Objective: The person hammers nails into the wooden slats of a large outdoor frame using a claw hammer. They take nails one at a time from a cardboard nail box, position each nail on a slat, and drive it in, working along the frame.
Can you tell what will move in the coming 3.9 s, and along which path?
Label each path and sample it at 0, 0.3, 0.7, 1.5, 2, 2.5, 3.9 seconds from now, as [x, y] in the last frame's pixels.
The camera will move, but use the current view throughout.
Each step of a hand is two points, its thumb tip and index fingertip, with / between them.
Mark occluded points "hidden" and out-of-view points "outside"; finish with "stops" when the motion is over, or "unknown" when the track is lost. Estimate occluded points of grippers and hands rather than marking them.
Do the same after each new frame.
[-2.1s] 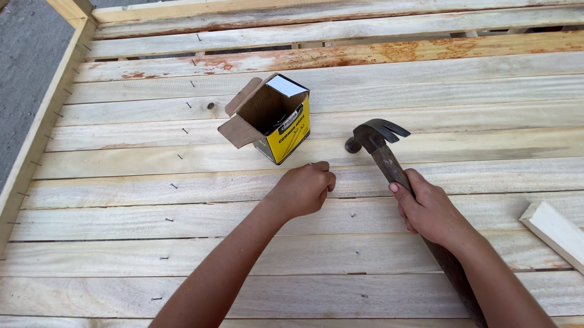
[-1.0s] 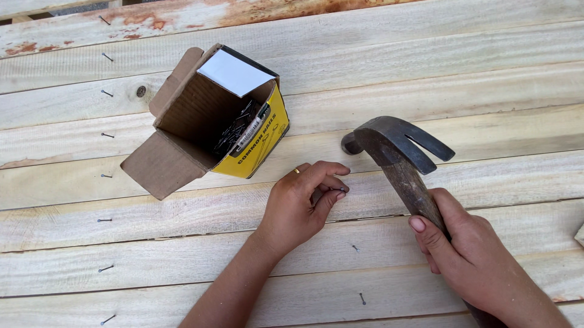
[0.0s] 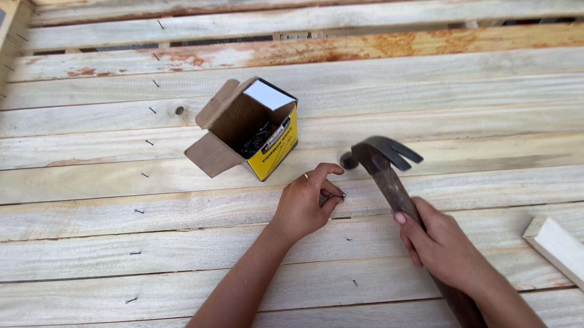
claw hammer: [403, 205] [413, 232] [436, 221] [395, 169] [372, 162] stops
left hand: [341, 199]/[340, 174] [341, 193]/[337, 163] [326, 182]/[328, 152] [328, 173]/[329, 170] [271, 113]/[275, 109] [275, 97]/[262, 104] [330, 156]/[330, 153]
right hand: [391, 213]/[401, 224] [408, 253]/[415, 256] [427, 240]/[428, 246] [380, 165]/[388, 183] [359, 155]/[371, 169] [357, 156]/[366, 168] [358, 157]/[365, 168]

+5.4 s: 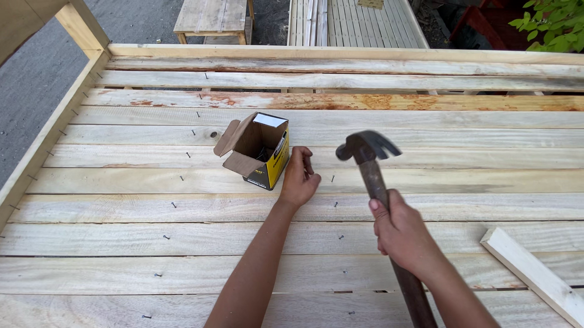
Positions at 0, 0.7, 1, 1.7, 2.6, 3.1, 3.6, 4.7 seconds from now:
claw hammer: [381, 200] [367, 195] [355, 189] [352, 187] [353, 184] [353, 186] [374, 182] [371, 186]
steel nail: hidden hidden hidden hidden hidden [307, 182] hidden [323, 155]
left hand: [316, 176]/[310, 157] [290, 130]/[292, 129] [256, 151]/[267, 149] [267, 143]/[270, 140] [268, 139]/[262, 138] [296, 182]/[299, 178] [310, 179]/[308, 178] [322, 157]/[323, 153]
right hand: [367, 200]/[375, 219] [356, 183]/[359, 200] [344, 177]/[351, 194] [341, 176]/[347, 190] [342, 176]/[348, 190] [342, 176]/[349, 190] [365, 171]/[363, 185] [362, 173]/[362, 189]

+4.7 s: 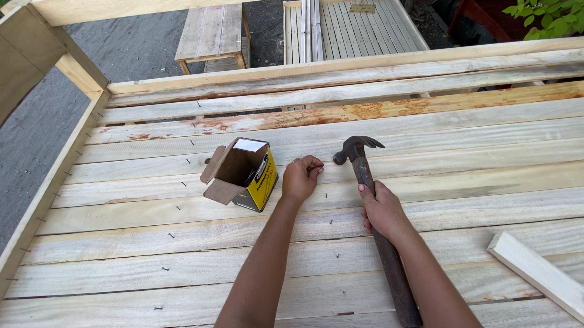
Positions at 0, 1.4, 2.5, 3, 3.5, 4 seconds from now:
left hand: [320, 169]/[321, 166] [321, 172]/[309, 160] [321, 170]/[310, 160] [321, 172]/[310, 161] [323, 172]/[310, 159] [321, 168]/[305, 152]
right hand: [359, 184]/[362, 200] [349, 190]/[356, 205] [359, 188]/[366, 205] [358, 186]/[364, 205] [352, 189]/[358, 205] [354, 184]/[358, 200]

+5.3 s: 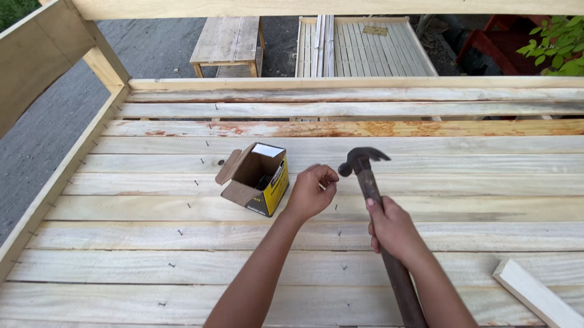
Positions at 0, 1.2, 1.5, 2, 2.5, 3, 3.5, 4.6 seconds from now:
claw hammer: [376, 208] [366, 208] [365, 207] [366, 199] [368, 194] stops
left hand: [334, 182]/[335, 176] [265, 169]/[267, 163] [279, 145]/[272, 151] [325, 160]/[323, 160] [327, 165]/[326, 163] [328, 165]/[328, 163] [327, 165]/[327, 163] [329, 166]/[322, 150]
right hand: [365, 198]/[366, 213] [357, 199]/[364, 213] [357, 197]/[364, 210] [356, 184]/[363, 199] [359, 186]/[365, 201] [358, 185]/[363, 201] [359, 185]/[362, 201] [354, 192]/[360, 206]

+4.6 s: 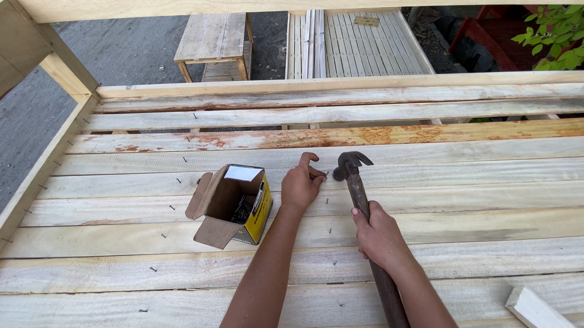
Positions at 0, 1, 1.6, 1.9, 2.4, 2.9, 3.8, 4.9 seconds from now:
claw hammer: [363, 210] [363, 208] [363, 195] [364, 207] [352, 217] [350, 218] [353, 194] [352, 194]
left hand: [324, 177]/[316, 160] [301, 171]/[305, 157] [300, 173]/[305, 159] [307, 172]/[312, 159] [243, 187]/[244, 189] [247, 187]/[252, 183] [308, 150]/[311, 145] [313, 153]/[312, 151]
right hand: [352, 209]/[359, 224] [354, 206]/[360, 222] [351, 195]/[359, 206] [354, 206]/[359, 220] [341, 211]/[351, 223] [341, 210]/[350, 221] [344, 182]/[352, 193] [342, 187]/[349, 199]

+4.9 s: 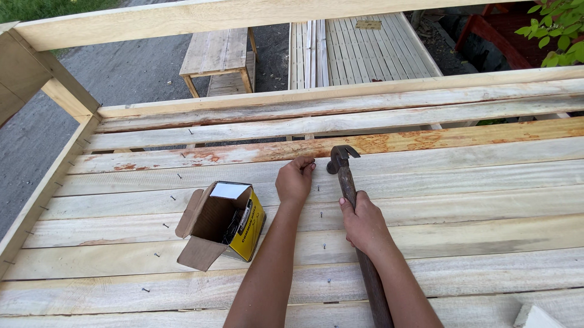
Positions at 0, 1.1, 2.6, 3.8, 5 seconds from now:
claw hammer: [352, 204] [343, 191] [348, 197] [343, 194] [338, 202]
left hand: [312, 163]/[311, 161] [315, 168]/[307, 151] [311, 167]/[299, 149] [290, 167]/[286, 148] [239, 194]/[235, 198]
right hand: [342, 197]/[350, 209] [332, 186]/[337, 199] [339, 191]/[343, 202] [336, 188]/[339, 203] [328, 204]/[338, 198]

